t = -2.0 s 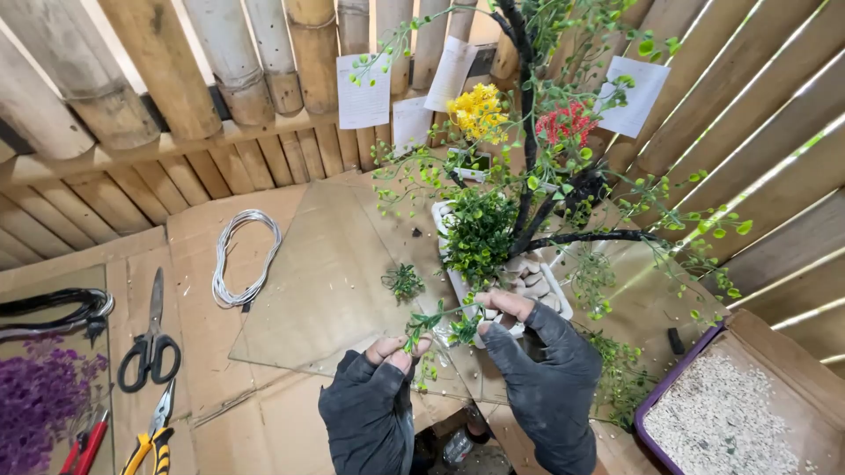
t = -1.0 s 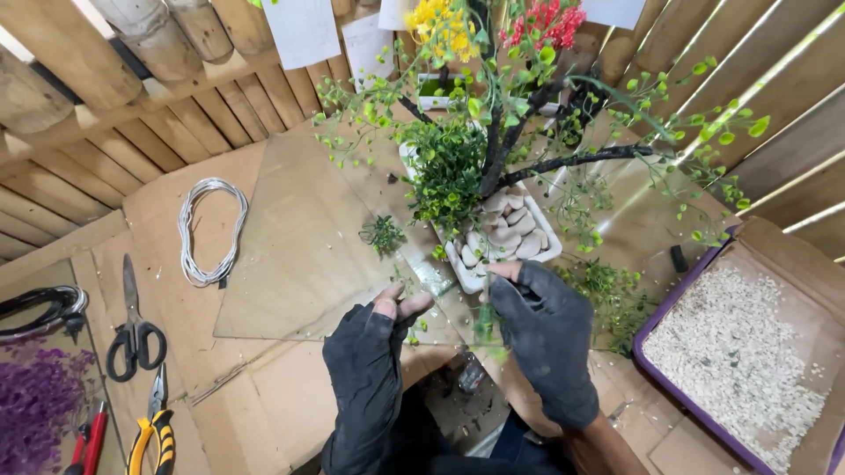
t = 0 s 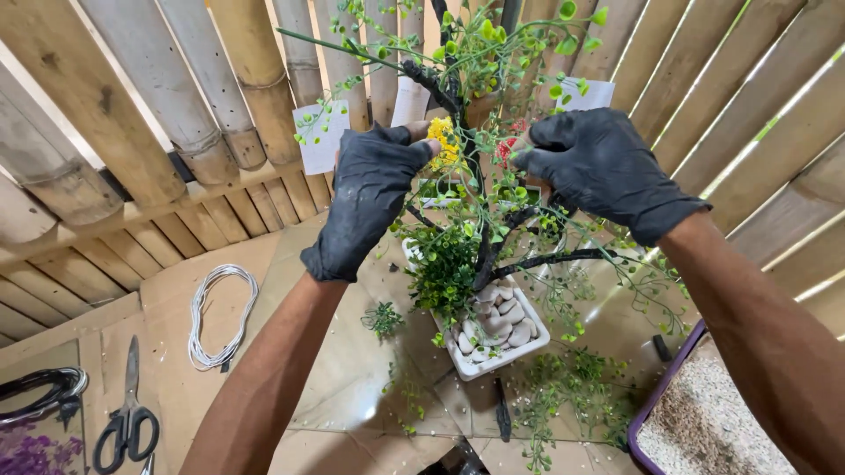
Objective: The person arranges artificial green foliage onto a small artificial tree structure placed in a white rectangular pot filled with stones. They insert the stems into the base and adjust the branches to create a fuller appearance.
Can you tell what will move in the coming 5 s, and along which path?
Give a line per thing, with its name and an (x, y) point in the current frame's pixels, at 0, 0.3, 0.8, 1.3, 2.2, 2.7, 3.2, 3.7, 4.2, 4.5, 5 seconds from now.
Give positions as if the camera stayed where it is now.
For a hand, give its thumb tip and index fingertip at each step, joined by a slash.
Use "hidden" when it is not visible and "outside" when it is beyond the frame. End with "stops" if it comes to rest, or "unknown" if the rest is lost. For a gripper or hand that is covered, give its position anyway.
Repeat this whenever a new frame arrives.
green round-leaf artificial sprig: (508, 156) (492, 159) (489, 162) (488, 163) (494, 171) stops
left hand: (445, 140)/(427, 119) (454, 133)/(450, 119) (453, 134)/(460, 130) (452, 140)/(459, 123) (425, 132)/(416, 161) (450, 128)/(482, 107) (453, 124)/(479, 102) (457, 137)/(481, 109) (470, 117)/(482, 123) (455, 133)/(469, 117) (450, 139)/(455, 136)
right hand: (528, 149)/(532, 150) (501, 155)/(502, 133) (492, 131)/(506, 103) (493, 127)/(501, 102) (511, 149)/(577, 142) (511, 143)/(510, 121) (495, 127)/(504, 112) (520, 125)/(511, 101) (476, 129)/(508, 117) (483, 126)/(500, 121) (502, 135)/(504, 103)

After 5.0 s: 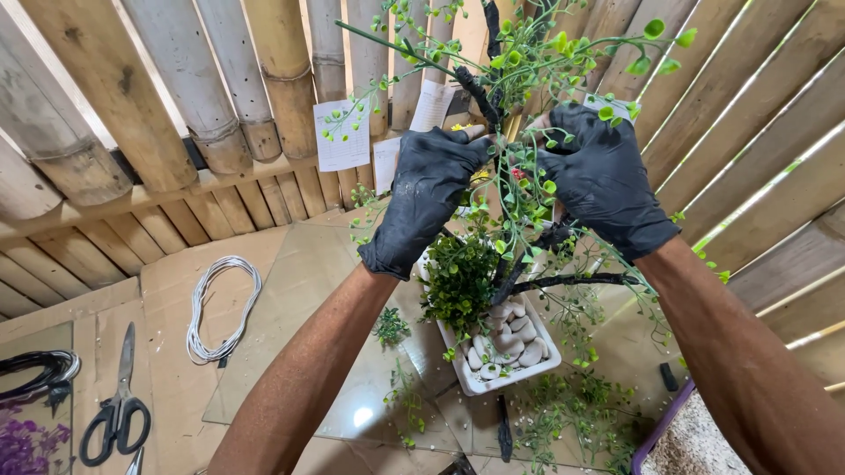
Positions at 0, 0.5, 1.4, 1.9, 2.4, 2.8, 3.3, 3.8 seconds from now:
green round-leaf artificial sprig: (524, 185) (529, 186) (530, 188) (532, 183) (530, 182) (535, 176) (535, 171) (523, 178)
left hand: (480, 152)/(485, 150) (489, 146)/(488, 127) (496, 145)/(503, 139) (488, 143)/(498, 136) (498, 143)/(508, 132) (502, 150)/(509, 137) (513, 155)/(504, 140) (534, 181)/(496, 153)
right hand: (533, 153)/(538, 120) (551, 146)/(550, 106) (520, 146)/(529, 116) (526, 146)/(535, 117) (530, 144)/(535, 120) (541, 135)/(548, 121) (544, 137)/(533, 127) (533, 140)/(542, 119)

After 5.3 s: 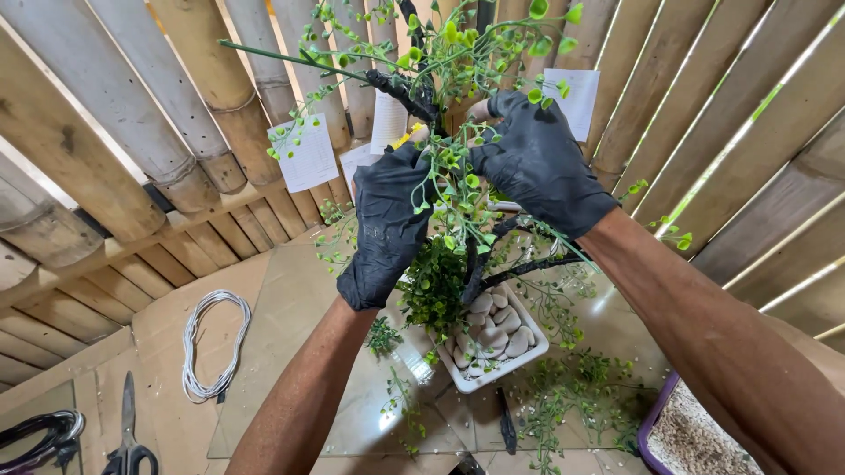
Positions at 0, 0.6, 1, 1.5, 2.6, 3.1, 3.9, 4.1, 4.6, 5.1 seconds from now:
green round-leaf artificial sprig: (456, 185) (453, 188) (450, 188) (446, 189) (440, 200) stops
left hand: (350, 166)/(413, 140) (438, 157)/(429, 134) (418, 152)/(423, 131) (403, 171)/(425, 142) (405, 171)/(393, 151) (316, 310)/(316, 286) (362, 406)/(362, 389) (374, 409)/(367, 389) (382, 414)/(372, 393) (381, 417)/(375, 395)
right hand: (479, 147)/(469, 117) (480, 163)/(480, 123) (470, 150)/(505, 104) (463, 147)/(493, 98) (532, 144)/(537, 111) (735, 362)/(749, 328) (558, 417)/(552, 403) (556, 409)/(551, 401) (547, 417)/(544, 407) (545, 418)/(544, 409)

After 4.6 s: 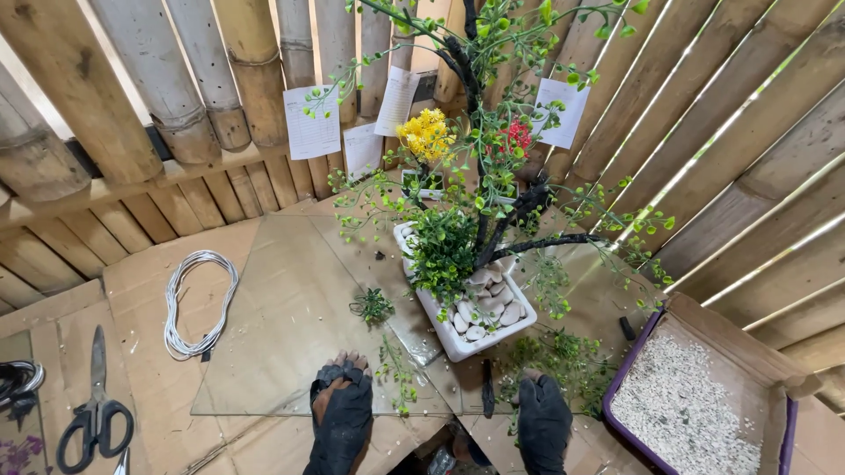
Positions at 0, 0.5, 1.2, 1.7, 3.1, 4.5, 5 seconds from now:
green round-leaf artificial sprig: (396, 375) (396, 375) (396, 375) (396, 375) (399, 345) (554, 377) (551, 372)
left hand: (369, 379)/(362, 358) (368, 382)/(363, 361) (364, 389)/(361, 365) (381, 388)/(370, 359) (364, 361)/(373, 345) (484, 386)/(486, 368) (475, 419)/(473, 388)
right hand: (530, 380)/(526, 373) (529, 380)/(526, 374) (530, 385)/(526, 377) (525, 385)/(522, 379) (534, 379)/(526, 373) (532, 400)/(518, 383) (531, 391)/(529, 373)

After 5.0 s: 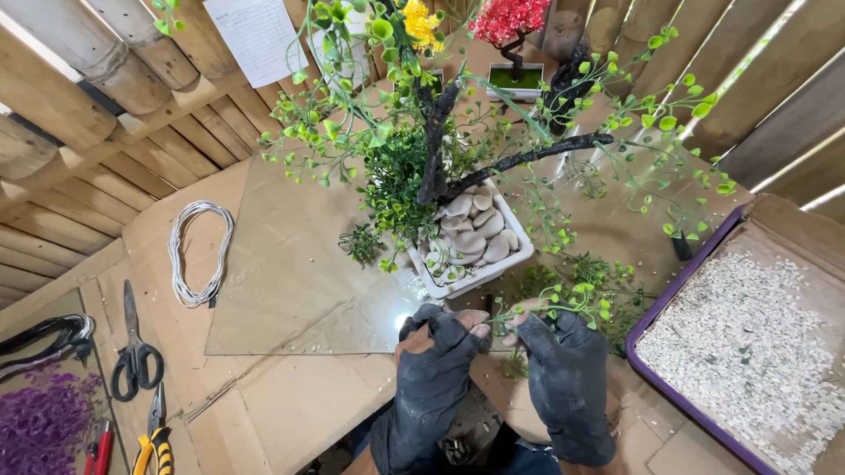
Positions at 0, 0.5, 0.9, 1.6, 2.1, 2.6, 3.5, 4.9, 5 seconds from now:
green round-leaf artificial sprig: (557, 307) (564, 288) (572, 228) (523, 163) (510, 141) stops
left hand: (465, 359)/(470, 324) (431, 331)/(457, 316) (386, 214)/(377, 212) (437, 173)/(433, 148) (431, 180)/(434, 138) (425, 165)/(426, 139) (363, 169)/(400, 154) (373, 153)/(427, 139) (365, 151)/(423, 142)
right hand: (522, 334)/(519, 314) (509, 327)/(506, 310) (512, 226)/(514, 230) (464, 162)/(475, 168) (451, 173)/(467, 164) (447, 166)/(454, 173) (463, 158)/(471, 171) (464, 180)/(479, 185) (457, 162)/(469, 164)

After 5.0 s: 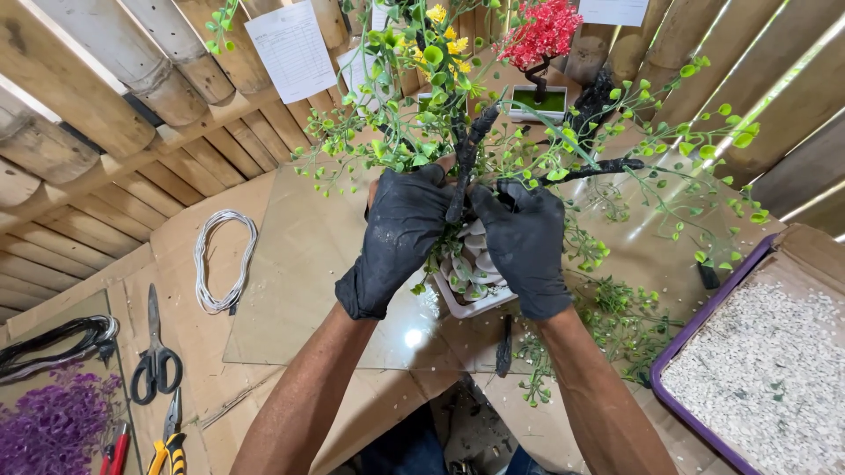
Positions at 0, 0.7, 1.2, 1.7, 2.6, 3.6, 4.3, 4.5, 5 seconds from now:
left hand: (385, 169)/(443, 163) (400, 182)/(444, 169) (438, 191)/(448, 182) (439, 192)/(442, 189) (464, 213)/(444, 183) (460, 220)/(450, 206) (461, 223)/(451, 208) (462, 222)/(452, 204) (463, 219)/(458, 197)
right hand: (478, 184)/(489, 186) (474, 181)/(493, 180) (468, 190)/(478, 212) (463, 194)/(473, 221) (513, 208)/(521, 209) (475, 195)/(486, 177) (532, 194)/(522, 180) (620, 252)/(617, 234) (592, 317)/(591, 304)

